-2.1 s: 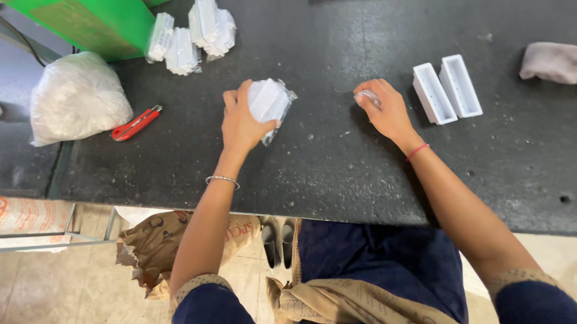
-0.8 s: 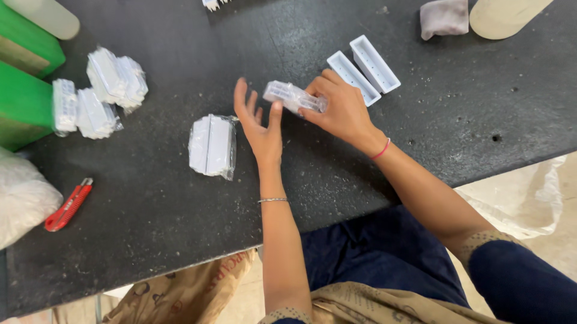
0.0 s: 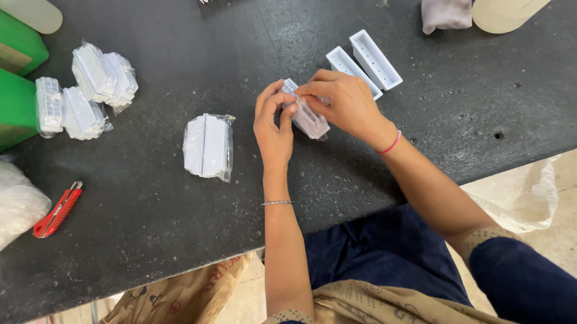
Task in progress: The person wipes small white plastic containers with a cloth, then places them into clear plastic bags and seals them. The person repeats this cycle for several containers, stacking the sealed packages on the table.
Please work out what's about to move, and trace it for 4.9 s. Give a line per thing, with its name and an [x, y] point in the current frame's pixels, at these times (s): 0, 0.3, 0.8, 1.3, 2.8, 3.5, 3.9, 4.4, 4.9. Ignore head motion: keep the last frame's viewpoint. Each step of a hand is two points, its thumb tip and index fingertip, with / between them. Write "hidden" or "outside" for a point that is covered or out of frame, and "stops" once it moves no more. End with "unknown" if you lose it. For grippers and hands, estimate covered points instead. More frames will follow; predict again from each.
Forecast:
clear plastic bag: [307, 114] [309, 115] [310, 116] [311, 111] [315, 118] [319, 119] stops
crumpled clear plastic wad: hidden hidden hidden hidden [349, 108] [347, 102] [347, 102] [346, 101] [346, 94]
left hand: [294, 103]/[293, 98] [296, 101]/[294, 99] [297, 100]/[294, 98] [299, 97]/[296, 94] [307, 106]/[303, 99] [318, 111]/[310, 97] [320, 116]/[309, 98] stops
right hand: [305, 99]/[299, 91] [308, 100]/[305, 95] [301, 100]/[306, 92] [305, 93]/[303, 86] [327, 102]/[326, 94] [329, 109]/[323, 101] [329, 108]/[326, 98] [329, 110]/[329, 102] [327, 109]/[326, 103]

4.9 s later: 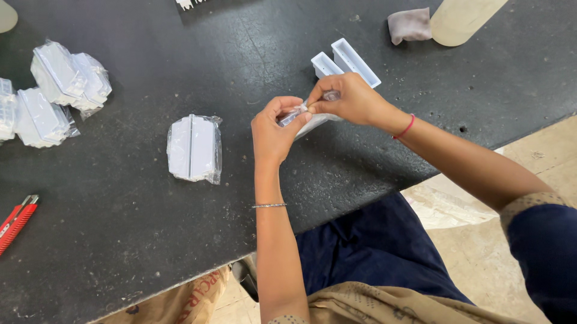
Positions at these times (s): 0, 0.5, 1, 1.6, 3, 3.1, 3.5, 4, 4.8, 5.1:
clear plastic bag: [307, 121] [303, 123] [303, 124] [304, 119] [297, 121] [298, 124] [302, 119] [305, 120] [314, 132] [305, 126]
left hand: [310, 115]/[300, 102] [290, 103]/[295, 100] [294, 103]/[291, 104] [287, 103]/[284, 99] [279, 103]/[280, 100] [282, 106]/[282, 102] [292, 117]/[283, 110] [295, 117]/[288, 114] [296, 127]/[292, 128] [276, 128]/[275, 127]
right hand: [313, 109]/[312, 104] [307, 109]/[310, 102] [307, 109]/[310, 103] [304, 113]/[304, 99] [299, 112]/[303, 102] [297, 114]/[302, 103] [305, 107]/[301, 104] [308, 112]/[300, 104] [308, 120]/[308, 115] [322, 106]/[321, 101]

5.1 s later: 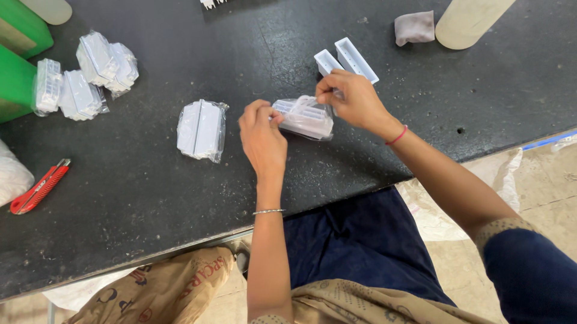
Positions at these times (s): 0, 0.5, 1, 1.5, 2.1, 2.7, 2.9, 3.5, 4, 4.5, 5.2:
clear plastic bag: [304, 118] [300, 119] [298, 115] [300, 120] [290, 121] [288, 126] [288, 130] [282, 112] [281, 114] [294, 103] [271, 103]
white rectangular plastic container: [305, 112] [302, 117] [302, 120] [299, 122] [287, 121] [286, 123] [283, 128] [284, 115] [287, 123] [298, 106] [400, 27]
white rectangular plastic container: [303, 124] [298, 127] [301, 131] [303, 131] [293, 130] [292, 132] [293, 135] [293, 120] [295, 128] [289, 120] [263, 126]
crumpled clear plastic wad: [337, 95] [328, 110] [326, 97] [335, 98] [346, 99] [328, 100] [321, 100] hidden hidden hidden [416, 54]
left hand: [277, 118]/[275, 116] [299, 127]/[282, 107] [286, 122]/[283, 115] [287, 118]/[280, 102] [256, 115]/[254, 118] [271, 110]/[267, 110] [274, 107]/[269, 108] [288, 142]/[243, 104] [290, 141]/[276, 125] [277, 109]/[269, 94] [240, 114]/[246, 108]
right hand: [322, 100]/[321, 95] [308, 106]/[307, 93] [304, 89]/[307, 87] [308, 119]/[304, 98] [323, 101]/[329, 94] [293, 110]/[291, 101] [298, 111]/[296, 103] [306, 79]/[304, 73] [298, 96]/[269, 93] [297, 111]/[297, 88] [407, 38]/[430, 23]

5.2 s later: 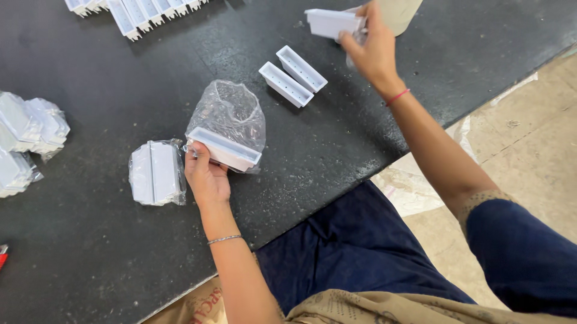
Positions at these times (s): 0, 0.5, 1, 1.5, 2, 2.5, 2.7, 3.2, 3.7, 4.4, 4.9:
clear plastic bag: [226, 124] [230, 125] [250, 125] [254, 138] [254, 138] [255, 140] [236, 143] [218, 158] [230, 166] [280, 155] [304, 179]
white rectangular plastic container: [334, 24] [318, 59] stops
white rectangular plastic container: [224, 149] [227, 149] [240, 146] [247, 148] [249, 147] [247, 152] [251, 145] [276, 104] [278, 96] stops
crumpled clear plastic wad: [355, 47] [351, 94] [314, 109] hidden hidden hidden hidden hidden [268, 105] [286, 173] [311, 196]
left hand: [195, 144]/[200, 135] [197, 143]/[206, 135] [212, 136]/[216, 127] [210, 135]/[220, 131] [212, 137]/[218, 140] [220, 141]/[225, 139] [198, 147]/[206, 147] [191, 147]/[189, 147] [207, 141]/[196, 137] [280, 173]/[268, 155] [260, 204]/[270, 182]
right hand: [343, 33]/[361, 16] [326, 81]/[327, 70] [291, 107]/[277, 99] [264, 154]/[238, 105] [262, 144]/[249, 117] [252, 154]/[243, 118] [261, 149]/[254, 118] [254, 88]/[257, 73] [242, 108]/[237, 86] [279, 153]/[269, 138] [318, 202]/[303, 172]

